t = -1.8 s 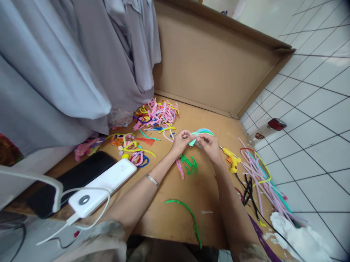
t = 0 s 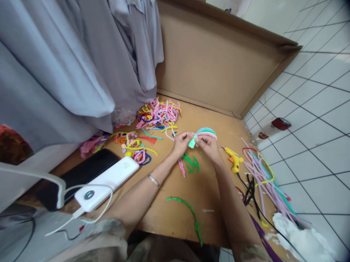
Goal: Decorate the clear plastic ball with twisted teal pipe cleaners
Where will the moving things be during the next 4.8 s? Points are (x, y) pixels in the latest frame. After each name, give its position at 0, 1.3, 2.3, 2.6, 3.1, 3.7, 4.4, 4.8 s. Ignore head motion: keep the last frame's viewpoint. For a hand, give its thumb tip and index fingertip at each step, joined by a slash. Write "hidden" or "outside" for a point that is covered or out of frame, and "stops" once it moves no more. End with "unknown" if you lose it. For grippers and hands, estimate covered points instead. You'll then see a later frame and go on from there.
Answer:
twisted teal pipe cleaner: (192, 142) (189, 136) (192, 140) (201, 149) (201, 150) (198, 146) (197, 140) (198, 140)
left hand: (195, 134)/(193, 139) (191, 130)/(190, 135) (198, 141)/(196, 144) (203, 146)/(198, 151) (205, 147)/(201, 150) (201, 143)/(199, 145) (203, 142)/(199, 144) (204, 144)/(199, 146)
right hand: (195, 138)/(196, 145) (196, 137)/(195, 142) (197, 142)/(194, 143) (200, 137)/(199, 140) (201, 138)/(200, 133) (204, 139)/(192, 137) (203, 139)/(193, 134) (204, 137)/(194, 132)

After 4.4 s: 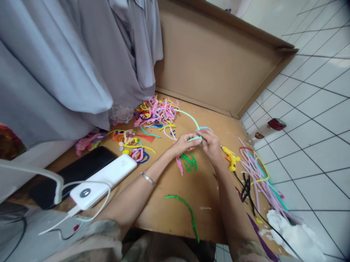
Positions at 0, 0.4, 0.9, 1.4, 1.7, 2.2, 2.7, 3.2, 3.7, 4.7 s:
twisted teal pipe cleaner: (196, 138) (196, 139) (197, 141) (196, 136) (193, 133) (192, 131) (193, 136) (193, 141) (193, 141) (191, 137)
left hand: (202, 140)/(197, 143) (203, 143)/(197, 145) (203, 145)/(196, 147) (201, 139)/(196, 144) (199, 135)/(196, 139) (198, 134)/(191, 134) (197, 133)/(192, 135) (197, 133)/(194, 136) (197, 134)/(194, 138) (193, 129)/(190, 134)
right hand: (202, 138)/(192, 133) (202, 136)/(193, 131) (203, 134)/(197, 130) (201, 136)/(193, 132) (200, 135)/(195, 133) (198, 135)/(194, 136) (196, 135)/(195, 138) (196, 136)/(196, 139) (196, 137)/(196, 140) (195, 135)/(193, 139)

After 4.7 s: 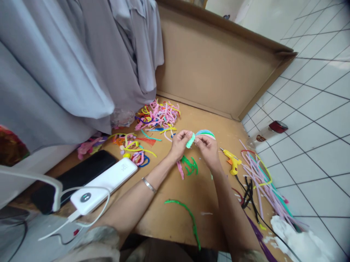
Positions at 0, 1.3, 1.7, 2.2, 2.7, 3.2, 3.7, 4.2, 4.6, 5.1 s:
right hand: (195, 139)/(194, 143) (195, 140)/(194, 144) (197, 139)/(196, 143) (196, 139)/(194, 144) (195, 141)/(195, 147) (192, 142)/(192, 148) (192, 142)/(192, 150) (193, 140)/(192, 144) (195, 142)/(194, 145) (192, 140)/(191, 143)

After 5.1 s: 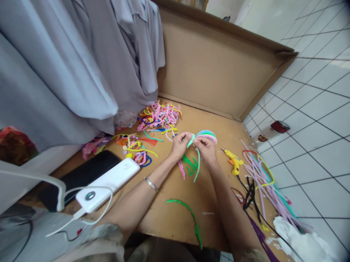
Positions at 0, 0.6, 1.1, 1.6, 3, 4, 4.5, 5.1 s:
twisted teal pipe cleaner: (191, 140) (191, 138) (191, 137) (192, 135) (195, 139) (187, 143) (192, 148) (186, 144)
red-handled scissors: (237, 195) (237, 195) (237, 195) (237, 195) (237, 195) (237, 195) (237, 195) (226, 195)
left hand: (193, 135)/(192, 139) (190, 133)/(190, 139) (193, 137)/(192, 137) (194, 137)/(193, 134) (196, 141)/(194, 133) (188, 143)/(184, 139) (194, 151)/(190, 141) (192, 147)/(187, 141)
right hand: (194, 139)/(193, 143) (195, 139)/(194, 142) (195, 140)/(194, 144) (197, 140)/(193, 141) (201, 140)/(195, 135) (203, 141)/(200, 138) (194, 152)/(195, 151) (224, 189)/(219, 185)

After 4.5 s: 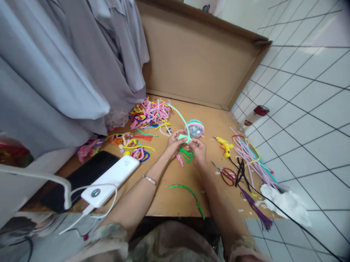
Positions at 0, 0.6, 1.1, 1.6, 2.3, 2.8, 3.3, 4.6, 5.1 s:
twisted teal pipe cleaner: (186, 138) (180, 136) (182, 135) (179, 132) (182, 135) (182, 135) (183, 136) (181, 136) (181, 138)
red-handled scissors: (225, 174) (219, 171) (212, 156) (194, 143) (195, 145) (195, 147) (196, 147) (206, 167) (207, 172)
right hand: (188, 141)/(189, 141) (218, 169)/(214, 167) (208, 157)/(207, 149) (191, 145)/(192, 138) (192, 148)/(190, 141) (192, 148)/(190, 143) (189, 149)/(190, 144) (208, 165)/(209, 164) (210, 152)/(210, 151)

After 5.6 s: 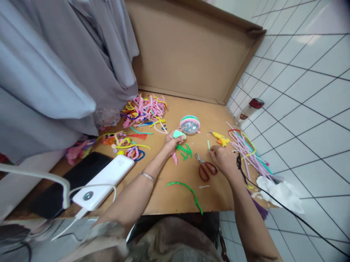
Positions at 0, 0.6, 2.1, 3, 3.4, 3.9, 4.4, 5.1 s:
twisted teal pipe cleaner: (178, 134) (178, 132) (186, 132) (187, 135) (188, 134) (187, 138) (185, 140) (186, 135)
left hand: (186, 137)/(181, 132) (179, 127)/(179, 128) (186, 131)/(184, 136) (187, 132)/(185, 138) (182, 128)/(184, 133) (187, 132)/(186, 135) (188, 132)/(186, 136) (185, 130)/(184, 135)
right hand: (211, 151)/(210, 154) (188, 136)/(185, 130) (185, 137)/(188, 142) (185, 136)/(191, 141) (187, 135)/(192, 140) (188, 135)/(189, 139) (187, 136)/(188, 140) (186, 137)/(188, 139)

